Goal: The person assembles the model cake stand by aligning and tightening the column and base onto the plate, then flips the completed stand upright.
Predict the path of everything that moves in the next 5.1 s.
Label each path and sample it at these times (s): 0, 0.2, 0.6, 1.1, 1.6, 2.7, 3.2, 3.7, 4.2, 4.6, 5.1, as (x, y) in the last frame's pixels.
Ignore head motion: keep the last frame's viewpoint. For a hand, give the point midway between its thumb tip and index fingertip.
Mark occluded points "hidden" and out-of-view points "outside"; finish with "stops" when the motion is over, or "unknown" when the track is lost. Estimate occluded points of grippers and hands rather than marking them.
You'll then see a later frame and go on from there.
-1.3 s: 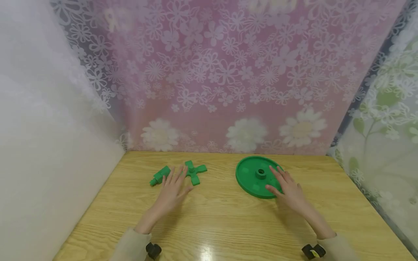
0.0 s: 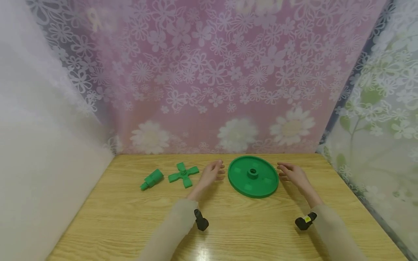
green round plate: (253, 176) (253, 176) (253, 176) (253, 177) (249, 180) (240, 188) (237, 191) (233, 194) (229, 197) (224, 200) (221, 202)
left hand: (227, 161) (229, 165) (234, 173) (234, 173) (230, 175) (220, 181) (216, 184) (213, 188) (208, 191) (203, 193) (200, 195)
right hand: (282, 163) (281, 166) (279, 171) (279, 173) (276, 177) (267, 184) (264, 186) (261, 190) (257, 193) (253, 196) (251, 198)

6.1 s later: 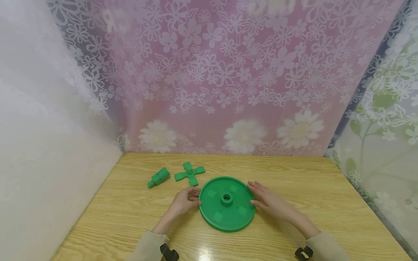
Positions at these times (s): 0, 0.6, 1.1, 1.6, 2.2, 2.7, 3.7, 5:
green threaded column: (159, 177) (159, 177) (159, 177) (159, 177) (160, 177) (160, 178) (174, 172) (210, 177)
left hand: (206, 196) (206, 196) (197, 180) (174, 164) (170, 169) (171, 171) (179, 161) (213, 166)

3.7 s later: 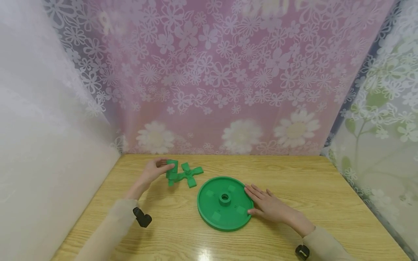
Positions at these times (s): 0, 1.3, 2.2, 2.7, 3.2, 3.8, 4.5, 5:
green threaded column: (172, 173) (208, 176) (224, 187) (225, 191) stops
left hand: (177, 162) (211, 166) (228, 179) (230, 185) (232, 183) stops

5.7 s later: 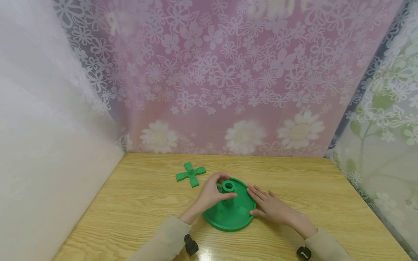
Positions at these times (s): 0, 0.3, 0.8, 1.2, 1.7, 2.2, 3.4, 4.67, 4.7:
left hand: (237, 185) (236, 187) (237, 184) (237, 185) (236, 186) (237, 185) (237, 186) (216, 174) (215, 173)

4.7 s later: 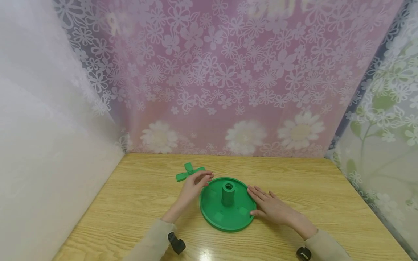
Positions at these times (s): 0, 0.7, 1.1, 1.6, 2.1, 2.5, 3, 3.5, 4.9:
green cross-shaped base: (191, 173) (191, 173) (191, 173) (191, 173) (191, 174) (192, 173) (193, 172) (194, 169) (214, 165)
left hand: (216, 174) (192, 164) (185, 163) (184, 172) (187, 177) (188, 174) (188, 170) (188, 166) (207, 161)

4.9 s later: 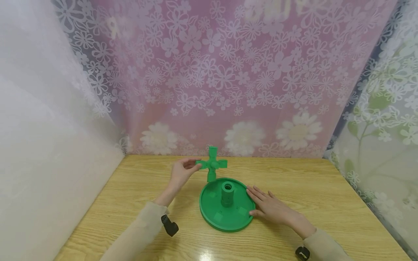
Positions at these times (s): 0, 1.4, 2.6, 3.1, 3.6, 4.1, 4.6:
green cross-shaped base: (212, 165) (226, 178) (228, 182) stops
left hand: (206, 162) (220, 179) (221, 194) (221, 189) (221, 177) (217, 171) (229, 193)

